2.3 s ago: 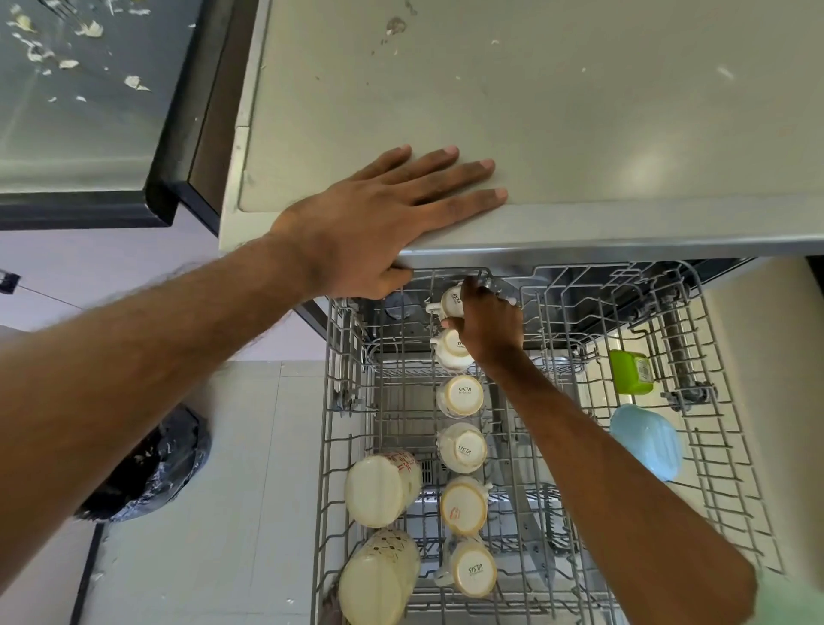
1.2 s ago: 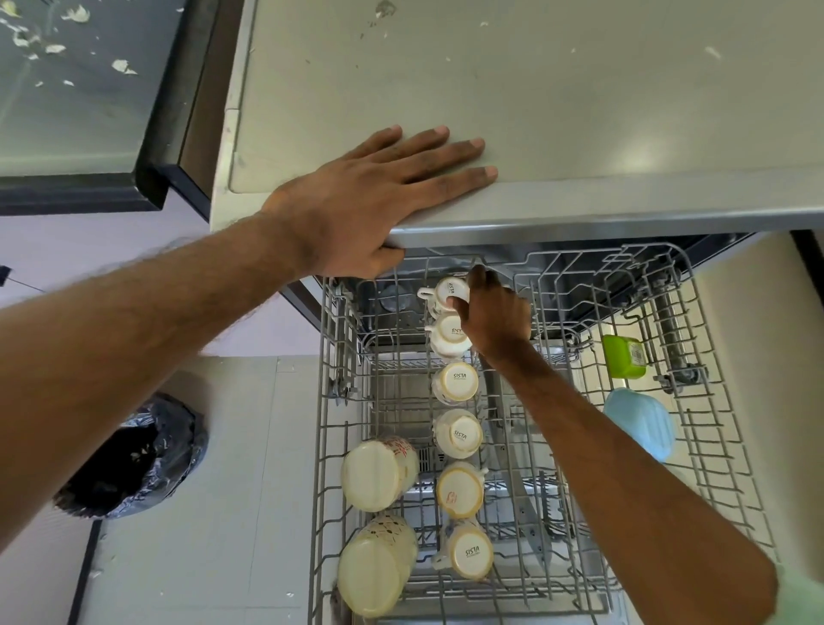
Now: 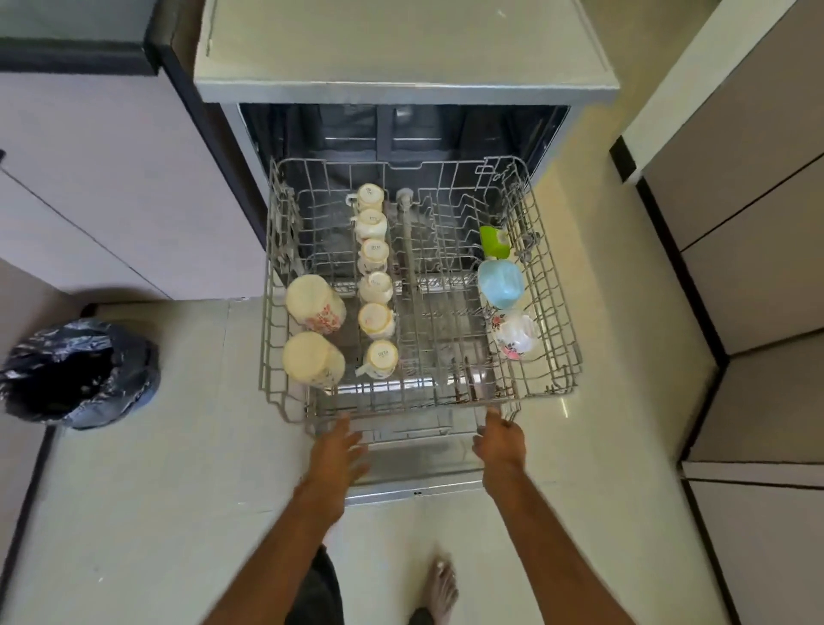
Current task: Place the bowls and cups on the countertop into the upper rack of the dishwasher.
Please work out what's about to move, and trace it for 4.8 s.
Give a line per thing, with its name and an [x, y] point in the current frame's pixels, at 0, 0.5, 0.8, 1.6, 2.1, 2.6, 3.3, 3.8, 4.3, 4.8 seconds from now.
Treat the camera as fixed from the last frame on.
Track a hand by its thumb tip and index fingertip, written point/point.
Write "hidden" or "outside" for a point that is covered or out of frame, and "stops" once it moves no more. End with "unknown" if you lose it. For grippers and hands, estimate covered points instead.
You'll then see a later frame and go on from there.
upper dishwasher wire rack: [415, 294] [415, 294] [412, 268] [402, 182] [397, 162] [399, 153] [399, 151] [398, 153] [399, 149] [396, 145]
left hand: [350, 420]/[356, 423] [361, 416]/[367, 417] [363, 385]/[366, 382] [361, 274]/[362, 261] [353, 230]/[355, 216] [354, 189]/[357, 176] [356, 218]/[370, 169] [360, 219]/[368, 169] [357, 216]/[362, 164] [339, 220]/[343, 170]
right hand: [490, 411]/[480, 424] [499, 396]/[480, 403] [494, 365]/[478, 372] [473, 248]/[459, 256] [460, 204]/[457, 213] [461, 168]/[455, 171] [424, 208]/[434, 165] [425, 210]/[434, 167] [426, 207]/[435, 162] [417, 206]/[428, 165]

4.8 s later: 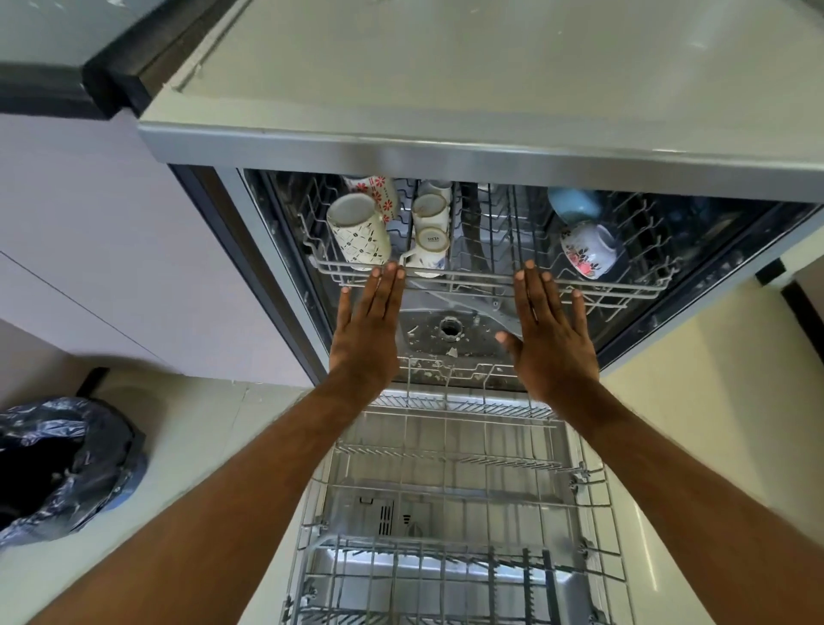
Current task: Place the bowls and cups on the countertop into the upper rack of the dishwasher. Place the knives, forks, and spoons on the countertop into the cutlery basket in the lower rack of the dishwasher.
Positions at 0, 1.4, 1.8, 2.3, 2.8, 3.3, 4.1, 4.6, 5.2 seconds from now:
upper dishwasher wire rack: [479, 238] [486, 266] stops
left hand: [378, 337]/[394, 268] [392, 352]/[407, 279] [387, 320]/[392, 171] unknown
right hand: [501, 330]/[526, 272] [524, 349]/[556, 288] [516, 293]/[579, 184] unknown

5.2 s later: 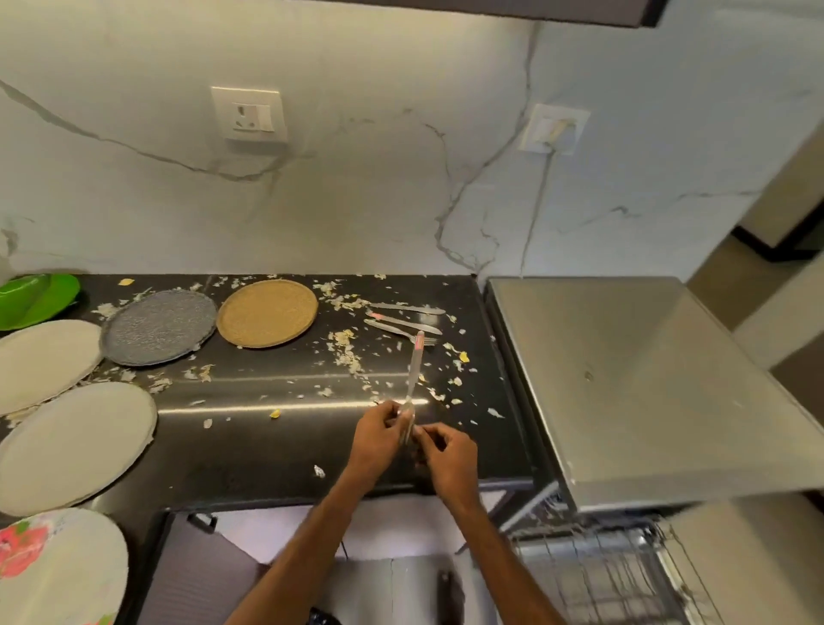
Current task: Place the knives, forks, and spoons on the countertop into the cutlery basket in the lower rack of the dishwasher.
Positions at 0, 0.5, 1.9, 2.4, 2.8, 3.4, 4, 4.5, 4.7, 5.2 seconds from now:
steel fork: [413, 384] [551, 514] outside outside outside outside stops
left hand: [407, 414]/[410, 420] [572, 530]/[559, 539] outside outside outside outside stops
right hand: [417, 432]/[413, 432] [566, 547]/[554, 520] outside outside outside outside outside outside outside outside

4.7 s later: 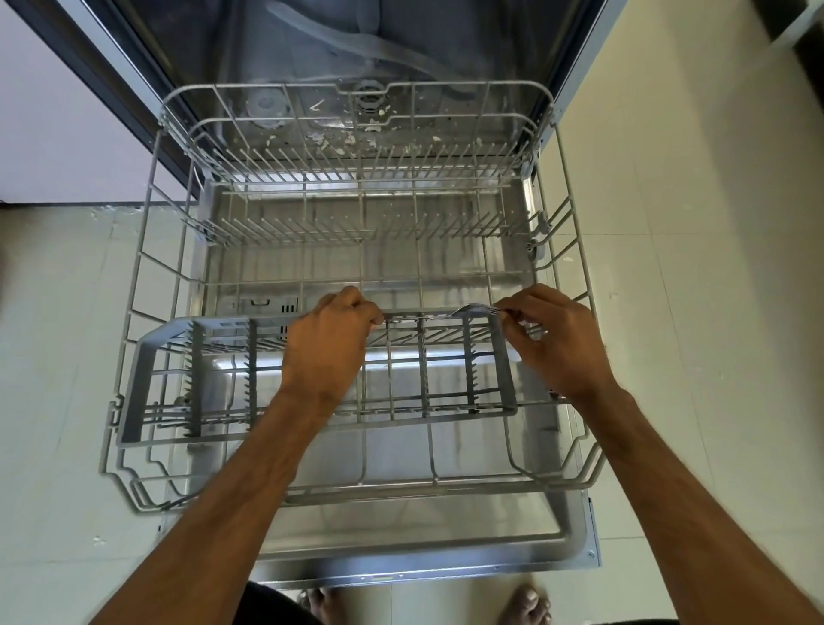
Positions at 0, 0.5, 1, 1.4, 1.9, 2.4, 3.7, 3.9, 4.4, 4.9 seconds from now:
steel fork: [440, 313] [435, 313] [431, 313] [432, 314] [433, 318] [431, 316] [383, 328] hidden hidden hidden
left hand: [364, 330]/[376, 318] [366, 328]/[376, 311] [363, 326]/[370, 314] [369, 324]/[373, 315] [368, 325]/[372, 317] [367, 324]/[371, 314] [309, 429]/[289, 337] outside unknown
right hand: [506, 314]/[500, 305] [503, 316]/[490, 306] [494, 315]/[486, 307] [493, 313]/[485, 304] [495, 319]/[490, 308] [494, 316]/[484, 307] [459, 399]/[465, 315] [127, 269]/[183, 52] unknown

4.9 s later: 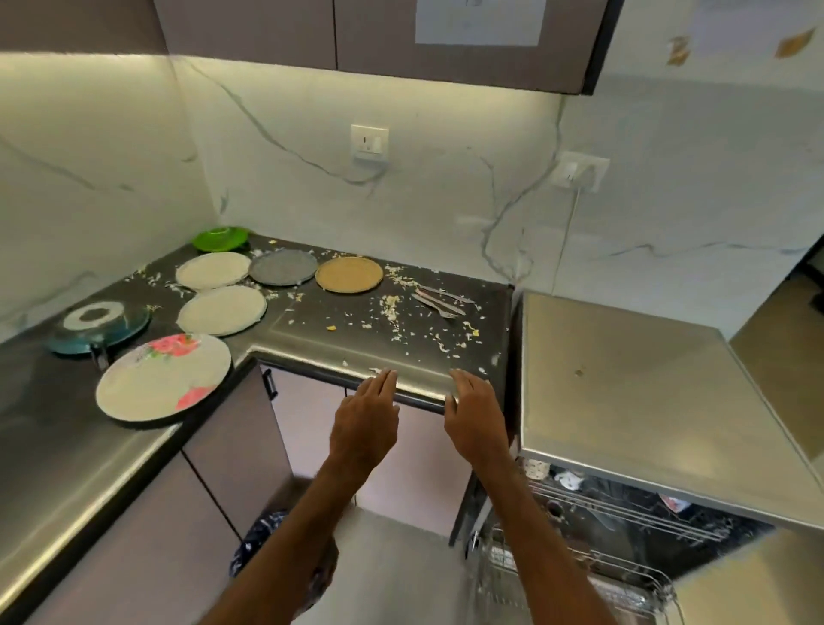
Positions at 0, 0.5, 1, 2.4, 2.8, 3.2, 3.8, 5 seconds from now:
steel fork: [434, 307] [434, 307] [430, 300] [454, 476] outside outside outside outside
left hand: [395, 409]/[390, 371] [396, 349]/[392, 323] [411, 323]/[399, 306] [415, 464]/[418, 460] [512, 567]/[502, 541] outside outside outside
right hand: [452, 397]/[454, 372] [450, 336]/[454, 327] [451, 310]/[439, 303] [459, 472]/[450, 473] outside outside outside outside

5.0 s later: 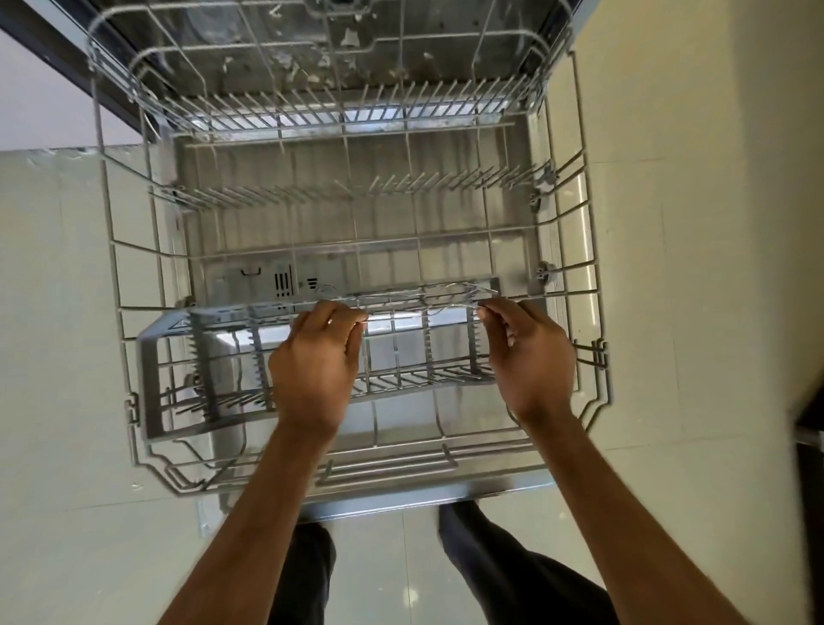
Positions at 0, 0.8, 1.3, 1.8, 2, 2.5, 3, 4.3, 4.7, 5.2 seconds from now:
left hand: [357, 315]/[357, 315] [361, 318]/[361, 310] [370, 311]/[370, 290] [355, 319]/[361, 292] [355, 320]/[360, 293] [364, 343]/[358, 294] unknown
right hand: [489, 307]/[487, 300] [486, 312]/[494, 301] [496, 301]/[509, 290] [495, 301]/[488, 278] [496, 296]/[494, 275] [501, 311]/[505, 279] unknown

